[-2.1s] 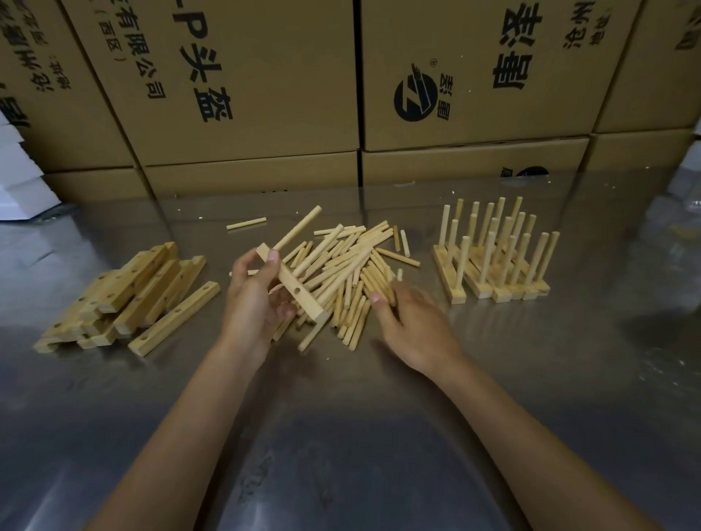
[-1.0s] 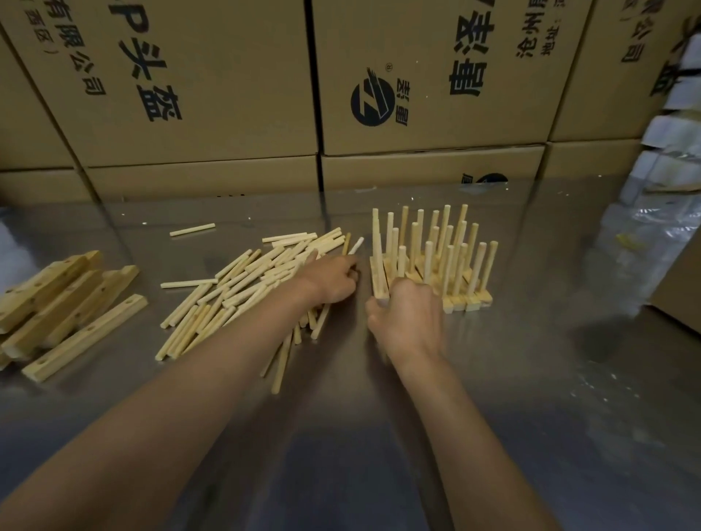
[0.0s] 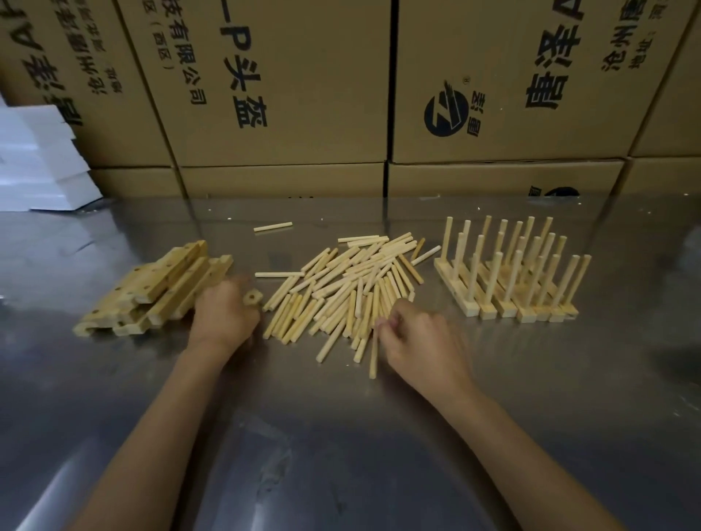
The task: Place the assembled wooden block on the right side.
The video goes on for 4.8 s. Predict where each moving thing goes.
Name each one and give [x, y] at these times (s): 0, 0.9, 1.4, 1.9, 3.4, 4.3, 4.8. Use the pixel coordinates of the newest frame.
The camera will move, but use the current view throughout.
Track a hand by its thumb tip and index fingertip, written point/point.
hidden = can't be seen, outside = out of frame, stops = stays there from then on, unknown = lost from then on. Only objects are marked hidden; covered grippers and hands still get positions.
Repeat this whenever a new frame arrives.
wooden block with holes: [248, 300] [253, 331] [330, 325] [319, 335] [295, 318] [310, 325] [323, 331]
thin wooden stick: hidden [350, 277] [365, 286] [366, 291] [333, 263] [363, 272] [380, 281]
thin wooden stick: [373, 355] [373, 355] [373, 355] [373, 355] [376, 355] [345, 317] [360, 324]
left hand: [249, 306]/[251, 284] [278, 286]/[275, 265] [333, 252]/[368, 264] [344, 262]/[368, 257] [299, 258]/[320, 284] [326, 261]/[348, 274] [339, 259]/[356, 266]
right hand: [380, 315]/[394, 331] [364, 290]/[368, 299] [384, 299]/[375, 297] [377, 297]/[379, 311] [356, 348]/[390, 362] [362, 328]/[332, 299] [356, 326]/[338, 317]

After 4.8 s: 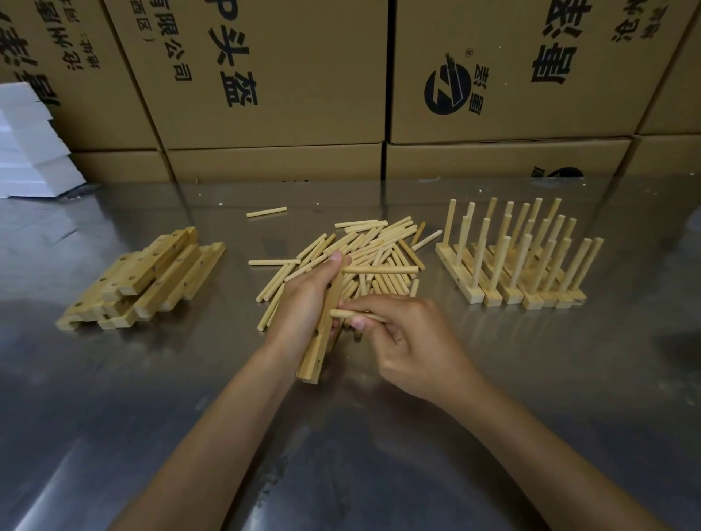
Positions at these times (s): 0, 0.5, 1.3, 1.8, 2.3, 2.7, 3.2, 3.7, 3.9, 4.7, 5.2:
wooden block with holes: [322, 323] [324, 322] [302, 291] [305, 293] [312, 291] [321, 291] [329, 290] [335, 289] [323, 294] [329, 290] [317, 292]
thin wooden stick: [381, 268] [386, 272] [343, 237] [346, 244] [358, 244] [369, 243] [377, 242] [388, 250] [371, 248] [384, 250] [365, 244]
thin wooden stick: [361, 315] [367, 317] [342, 268] [346, 277] [355, 282] [367, 283] [372, 287] [378, 295] [367, 288] [373, 295] [359, 282]
thin wooden stick: hidden hidden [382, 298] [343, 320] [347, 327] [349, 331] [358, 338] [339, 340] [349, 336] [335, 339] [340, 329]
left hand: [337, 246]/[356, 253] [343, 250]/[358, 250] [297, 253]/[317, 262] [299, 255]/[318, 265] [309, 252]/[330, 257] [318, 252]/[336, 256] [323, 250]/[343, 253] [334, 251]/[353, 249] [321, 256]/[337, 258] [327, 249]/[339, 244] [317, 255]/[337, 264]
right hand: [357, 317]/[338, 308] [355, 313]/[340, 317] [392, 314]/[395, 324] [356, 323]/[343, 324] [342, 325]/[344, 334] [329, 333]/[339, 336] [336, 332]/[341, 347] [340, 322]/[341, 362] [326, 335]/[332, 327] [340, 330]/[337, 359] [335, 338]/[335, 328]

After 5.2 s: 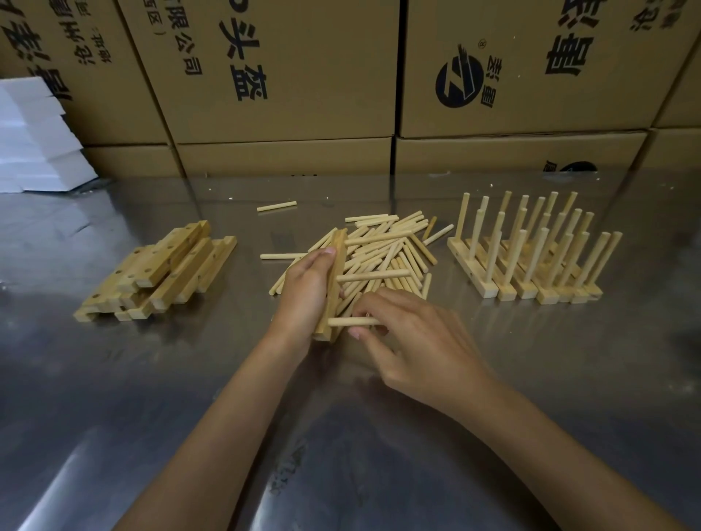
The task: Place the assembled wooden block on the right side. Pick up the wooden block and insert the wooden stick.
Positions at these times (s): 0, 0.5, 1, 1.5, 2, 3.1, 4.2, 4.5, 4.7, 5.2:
wooden block with holes: [331, 285] [318, 277] [425, 253] [468, 270] [465, 265] stops
wooden block with holes: [197, 273] [197, 273] [197, 273] [197, 273] [206, 263] [289, 242] [332, 304] [353, 323] [358, 321] [351, 317]
thin wooden stick: [379, 238] [336, 214] [416, 196] [457, 221] stops
thin wooden stick: [373, 275] [346, 247] [437, 220] [468, 239] stops
thin wooden stick: [357, 321] [359, 286] [460, 252] [480, 261] stops
thin wooden stick: hidden hidden hidden [425, 295] [425, 295] [425, 294] [399, 282] [391, 278] [406, 274] [402, 283]
left hand: [331, 248]/[350, 257] [303, 246]/[323, 252] [349, 267]/[347, 246] [318, 270]/[331, 258] [247, 282]/[236, 271] [286, 246]/[286, 226] [341, 259]/[375, 273] [376, 276]/[392, 285] [379, 274]/[396, 278] [374, 276]/[392, 272]
right hand: [351, 330]/[351, 320] [351, 311]/[373, 299] [427, 278]/[438, 286] [447, 289]/[488, 316] [429, 296]/[459, 331] [427, 284]/[440, 313] [426, 294]/[431, 294] [401, 290]/[384, 270] [411, 282]/[400, 270] [404, 287]/[397, 283]

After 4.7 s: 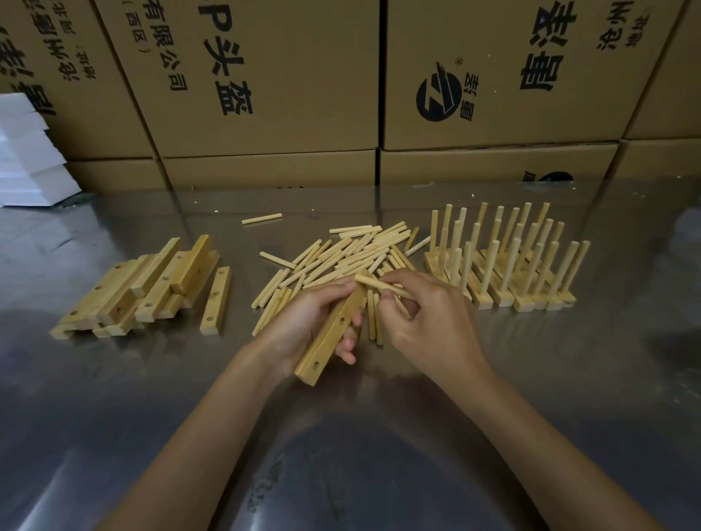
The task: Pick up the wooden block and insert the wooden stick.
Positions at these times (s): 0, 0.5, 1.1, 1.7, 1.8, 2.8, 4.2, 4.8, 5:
wooden block with holes: [331, 334] [325, 330] [331, 331] [294, 306] [294, 306] [317, 314] [305, 308] stops
thin wooden stick: [383, 286] [380, 294] [388, 302] [342, 258] [343, 257] [372, 273] [345, 250] stops
thin wooden stick: hidden hidden hidden [433, 299] [434, 305] [359, 311] [338, 281] [343, 282] [345, 289]
thin wooden stick: hidden hidden hidden hidden hidden hidden [388, 317] [334, 326] [333, 335]
left hand: [357, 286]/[375, 289] [353, 288]/[371, 284] [359, 289]/[375, 269] [303, 261]/[317, 256] [303, 261]/[318, 259] [328, 272]/[346, 274] [316, 269]/[332, 273] stops
right hand: [387, 294]/[377, 282] [381, 298]/[375, 295] [386, 297]/[377, 307] [428, 313]/[434, 314] [428, 322]/[438, 319] [360, 312]/[344, 306] [391, 333]/[405, 336] [361, 335]/[355, 336] [360, 333]/[352, 334]

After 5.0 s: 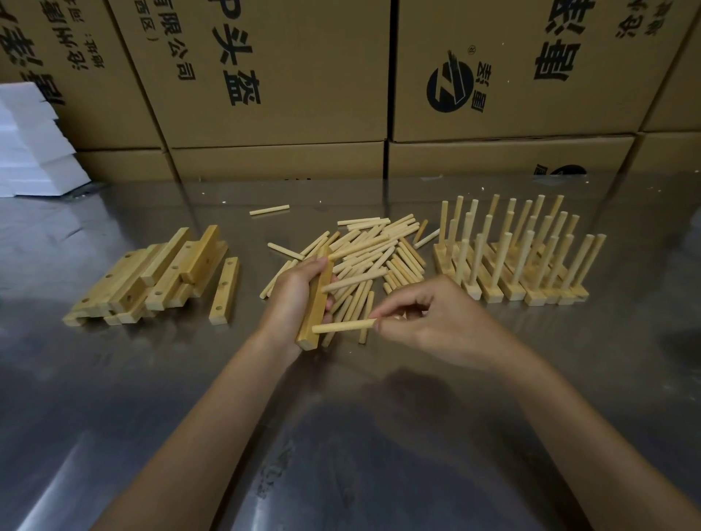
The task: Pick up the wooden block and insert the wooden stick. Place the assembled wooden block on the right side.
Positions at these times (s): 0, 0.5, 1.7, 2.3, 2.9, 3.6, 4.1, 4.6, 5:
wooden block with holes: [315, 300] [317, 296] [444, 269] stops
wooden block with holes: [225, 290] [225, 290] [225, 290] [231, 267] [249, 254] [336, 305] [341, 299] [340, 302] [338, 305]
thin wooden stick: [357, 245] [354, 241] [446, 224] stops
thin wooden stick: [354, 280] [354, 275] [451, 244] stops
thin wooden stick: [344, 325] [343, 322] [459, 264] stops
thin wooden stick: [394, 306] [394, 306] [394, 306] [394, 306] [391, 292] [392, 281] [396, 286] [384, 284] [383, 286]
left hand: [324, 261]/[339, 267] [320, 256]/[336, 259] [362, 269]/[367, 254] [256, 294]/[236, 267] [253, 272]/[249, 261] [362, 292]/[375, 242] [360, 296]/[377, 242] [365, 299]/[381, 246] [364, 303]/[384, 253]
right hand: [370, 324]/[362, 324] [354, 291]/[364, 341] [437, 297]/[459, 311] [405, 300]/[418, 318] [406, 300]/[415, 304] [388, 286]/[375, 271] [392, 292]/[383, 297] [393, 283]/[372, 302] [389, 287]/[387, 305]

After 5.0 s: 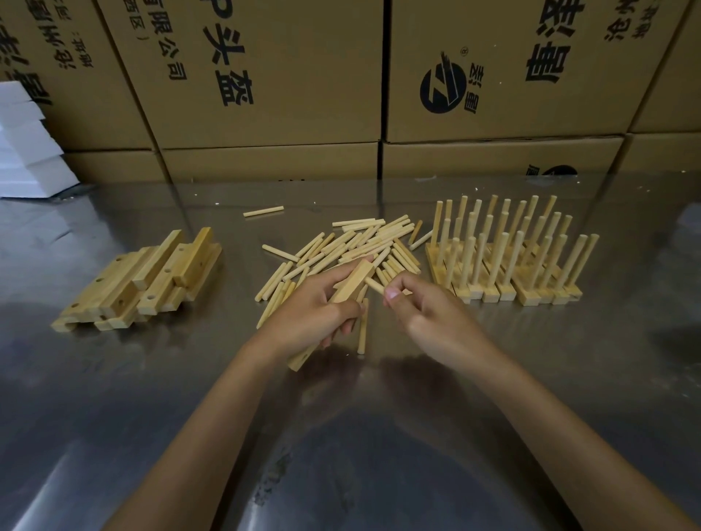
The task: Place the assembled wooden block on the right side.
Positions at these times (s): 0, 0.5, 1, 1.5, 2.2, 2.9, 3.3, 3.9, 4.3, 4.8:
wooden block with holes: [335, 308] [336, 308] [292, 298] [301, 301] [329, 310] [340, 311] [301, 295] [306, 298] [314, 298] [321, 301]
thin wooden stick: [380, 288] [381, 290] [347, 264] [352, 275] [386, 273] [395, 269] [338, 246] [340, 245] [351, 245] [362, 249]
thin wooden stick: hidden hidden [395, 291] [408, 293] [370, 311] [379, 308] [338, 278] [340, 274] [352, 277] [362, 286]
thin wooden stick: hidden hidden hidden [385, 298] [385, 298] [385, 298] [385, 298] [380, 333] [354, 328] [355, 333]
left hand: [361, 305]/[380, 254] [357, 308]/[379, 253] [316, 277]/[321, 258] [307, 260]/[323, 288] [334, 267]/[353, 287] [344, 265]/[359, 284] [293, 257]/[316, 275] [304, 263]/[325, 275] [308, 259]/[331, 279] [312, 258]/[337, 265]
right hand: [386, 289]/[384, 306] [385, 288]/[378, 309] [411, 306]/[407, 304] [419, 303]/[426, 304] [363, 312]/[352, 313] [368, 302]/[356, 309] [382, 319]/[373, 299] [374, 333]/[381, 337] [350, 331]/[335, 327] [345, 337]/[339, 341]

